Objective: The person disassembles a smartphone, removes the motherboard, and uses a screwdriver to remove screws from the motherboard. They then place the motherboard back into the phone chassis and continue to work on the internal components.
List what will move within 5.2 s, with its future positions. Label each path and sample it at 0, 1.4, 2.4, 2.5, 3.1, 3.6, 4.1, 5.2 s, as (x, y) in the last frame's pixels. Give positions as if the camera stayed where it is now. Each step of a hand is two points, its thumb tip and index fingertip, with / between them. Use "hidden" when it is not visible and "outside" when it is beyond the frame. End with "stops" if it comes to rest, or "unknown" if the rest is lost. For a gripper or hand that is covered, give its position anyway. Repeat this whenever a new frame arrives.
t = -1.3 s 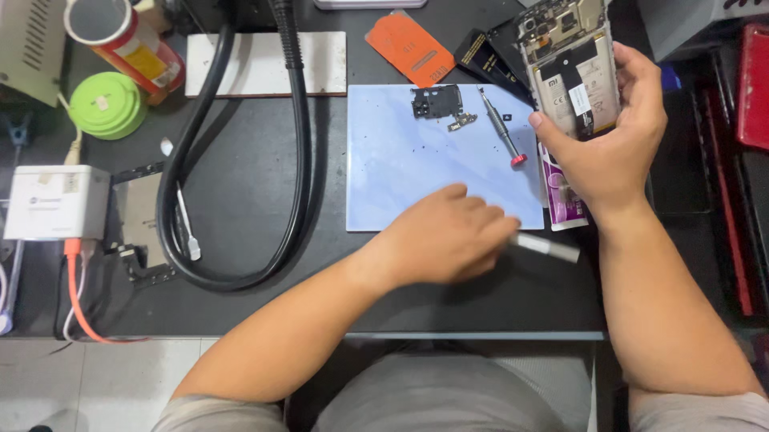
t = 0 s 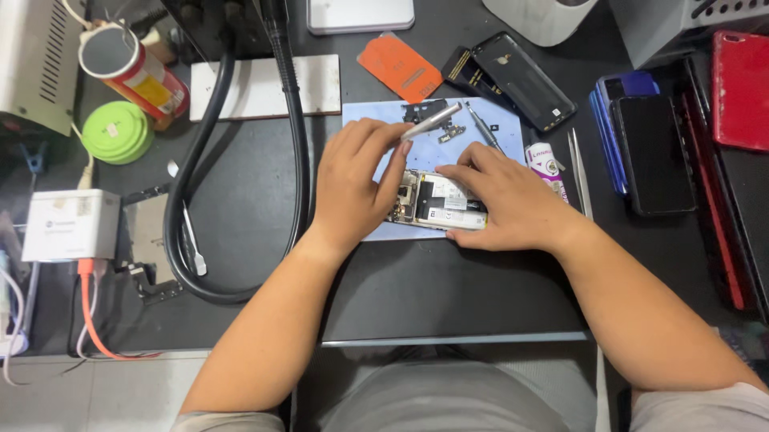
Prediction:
silver precision knife: (423, 125) (577, 114) (439, 179) (443, 177) (441, 185) stops
red-capped screwdriver: (484, 130) (484, 130) (484, 130) (484, 130) (489, 134) (496, 133) (472, 168) (478, 162)
left hand: (407, 147)/(408, 130) (413, 214)/(404, 178) (417, 221)/(398, 189) (416, 220)/(399, 189) (415, 224)/(398, 190) (410, 227)/(401, 188) (420, 162)/(410, 138) (426, 173)/(413, 170)
right hand: (456, 238)/(439, 171) (584, 85)/(564, 79) (442, 178)/(442, 168) (448, 176)/(451, 161) (488, 137)/(491, 120) (508, 126)/(504, 119) (484, 153)/(480, 153) (476, 157)/(494, 128)

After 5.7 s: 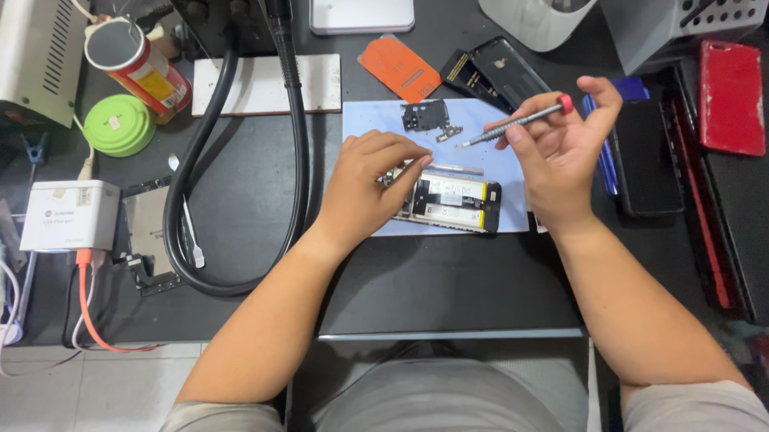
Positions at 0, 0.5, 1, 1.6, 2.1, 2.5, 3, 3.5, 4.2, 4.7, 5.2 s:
opened smartphone with exposed battery: (441, 199) (441, 199) (441, 199) (441, 199) (441, 199) (441, 199) (441, 199) (436, 200) (438, 204) (385, 147) (358, 146)
red-capped screwdriver: (517, 124) (493, 143) (493, 147) (492, 147) (493, 147) (483, 139) (464, 151) (447, 146) stops
left hand: (425, 163)/(425, 159) (434, 173)/(430, 164) (441, 184)/(431, 179) (437, 179)/(434, 172) (435, 176)/(432, 170) (437, 188)/(431, 135) (428, 200)/(413, 154) (415, 157)/(397, 146) (414, 150)/(397, 125) (392, 133)/(387, 105) (357, 123)/(355, 105)
right hand: (511, 131)/(571, 90) (486, 153)/(539, 118) (483, 157)/(537, 117) (483, 157)/(537, 117) (483, 155)/(538, 122) (485, 146)/(514, 137) (463, 163)/(468, 154) (455, 236)/(458, 174) (461, 244)/(452, 175) (434, 132)/(437, 103) (426, 131)/(424, 101)

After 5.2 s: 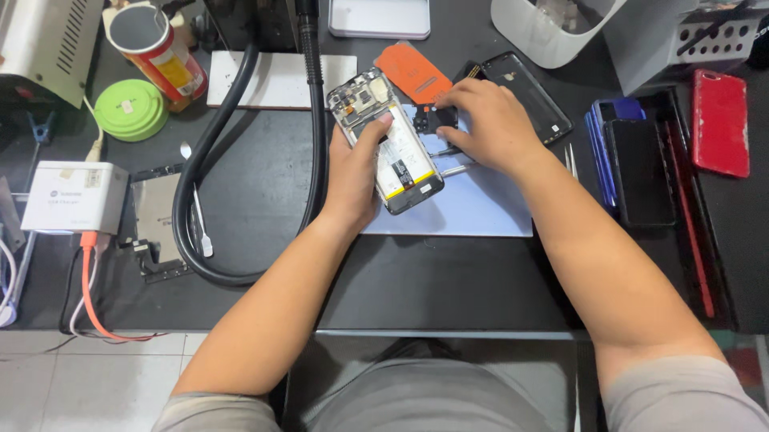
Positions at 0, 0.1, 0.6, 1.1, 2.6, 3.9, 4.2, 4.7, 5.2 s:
opened smartphone with exposed battery: (384, 142) (386, 145) (402, 152) (429, 170) (430, 172) (432, 179) (435, 178) stops
black motherboard cover: (435, 118) (435, 117) (505, 113) (473, 127) (495, 105) (475, 123) (478, 130) (455, 138) (454, 139)
left hand: (383, 121)/(380, 105) (382, 119)/(384, 105) (398, 121)/(403, 107) (431, 141)/(435, 120) (438, 159)/(441, 127) (436, 159)/(444, 129) (428, 172)/(444, 129) (428, 171)/(439, 125) (436, 150)/(451, 132)
right hand: (442, 136)/(442, 107) (449, 121)/(444, 100) (520, 123)/(525, 117) (479, 150)/(493, 135) (488, 136)/(516, 98) (476, 154)/(493, 124) (478, 159)/(497, 129) (461, 166)/(468, 140) (463, 164)/(465, 138)

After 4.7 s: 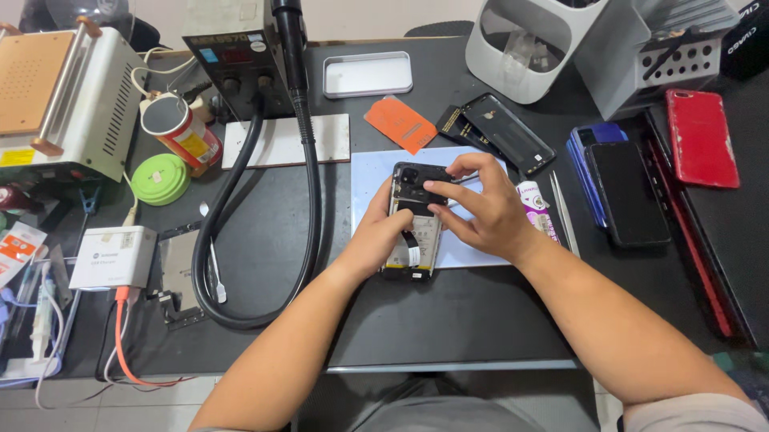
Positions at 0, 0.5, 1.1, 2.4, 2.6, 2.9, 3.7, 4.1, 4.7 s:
opened smartphone with exposed battery: (415, 221) (415, 223) (414, 221) (410, 220) (414, 226) (418, 229) (422, 239) (416, 228) (417, 232)
black motherboard cover: (423, 184) (424, 184) (423, 184) (411, 180) (424, 187) (428, 190) (439, 200) (422, 187) (425, 189)
left hand: (409, 214)/(416, 173) (410, 195)/(424, 178) (419, 206)/(424, 175) (390, 178)/(418, 177) (398, 181)/(426, 183) (401, 184)/(430, 189) (408, 186)/(439, 205) (389, 178)/(421, 190) (390, 181)/(420, 194)
right hand: (433, 207)/(431, 184) (434, 205)/(427, 183) (436, 204)/(428, 182) (436, 204)/(441, 170) (449, 192)/(451, 202) (450, 193)/(461, 208) (445, 198)/(443, 216) (443, 207)/(465, 224) (447, 192)/(450, 213)

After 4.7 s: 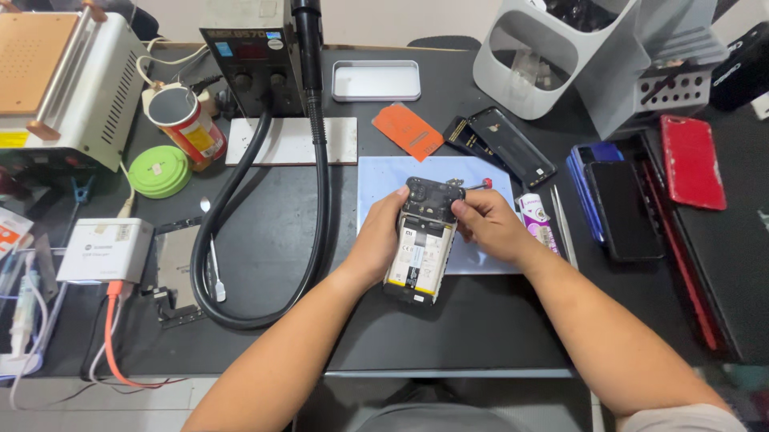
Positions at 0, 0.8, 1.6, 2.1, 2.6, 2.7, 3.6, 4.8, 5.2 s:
opened smartphone with exposed battery: (423, 241) (424, 249) (421, 245) (416, 238) (408, 219) (413, 205) (461, 203) (485, 202) (455, 231)
silver precision knife: (465, 214) (465, 214) (465, 214) (465, 214) (465, 214) (465, 214) (465, 214) (412, 172) (406, 175)
black motherboard cover: (433, 199) (434, 207) (430, 202) (422, 197) (398, 179) (394, 169) (432, 180) (458, 189) (423, 223)
left hand: (401, 189)/(428, 204) (409, 190)/(432, 202) (406, 187)/(429, 200) (396, 184)/(421, 194) (369, 176)/(396, 174) (364, 176)/(387, 160) (410, 193)/(423, 204) (392, 193)/(389, 188) (384, 192)/(381, 188)
right hand: (454, 203)/(455, 225) (449, 207)/(458, 232) (479, 185)/(486, 167) (504, 167)/(564, 132) (425, 250)/(448, 172) (418, 259)/(447, 168) (445, 235)/(452, 161) (475, 235)/(478, 171) (458, 263)/(435, 204)

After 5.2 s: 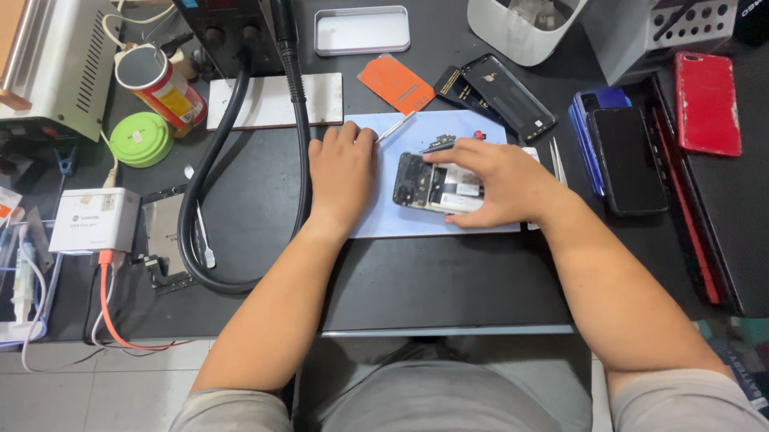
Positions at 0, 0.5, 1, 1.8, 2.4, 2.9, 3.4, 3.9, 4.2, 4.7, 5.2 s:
opened smartphone with exposed battery: (448, 187) (439, 201) (433, 202) (435, 204) (442, 206) stops
red-capped screwdriver: (459, 142) (459, 142) (459, 142) (459, 142) (442, 151) (447, 143) (452, 141) (508, 98) (453, 139) (482, 127) (489, 117)
black motherboard cover: (413, 180) (402, 200) (398, 203) (400, 205) stops
left hand: (374, 150)/(371, 145) (371, 154)/(370, 147) (379, 152)/(376, 135) (401, 215)/(400, 189) (404, 218)/(400, 190) (410, 196)/(397, 176) (405, 167)/(394, 130) (415, 201)/(409, 172) (413, 191)/(406, 172) stops
right hand: (453, 222)/(426, 159) (441, 233)/(412, 179) (438, 228)/(408, 183) (442, 232)/(418, 183) (452, 169)/(450, 140) (451, 153)/(454, 142) (462, 144)/(458, 138) (508, 104)/(509, 111) (448, 161)/(448, 146) (454, 149)/(486, 148) (459, 148)/(488, 141)

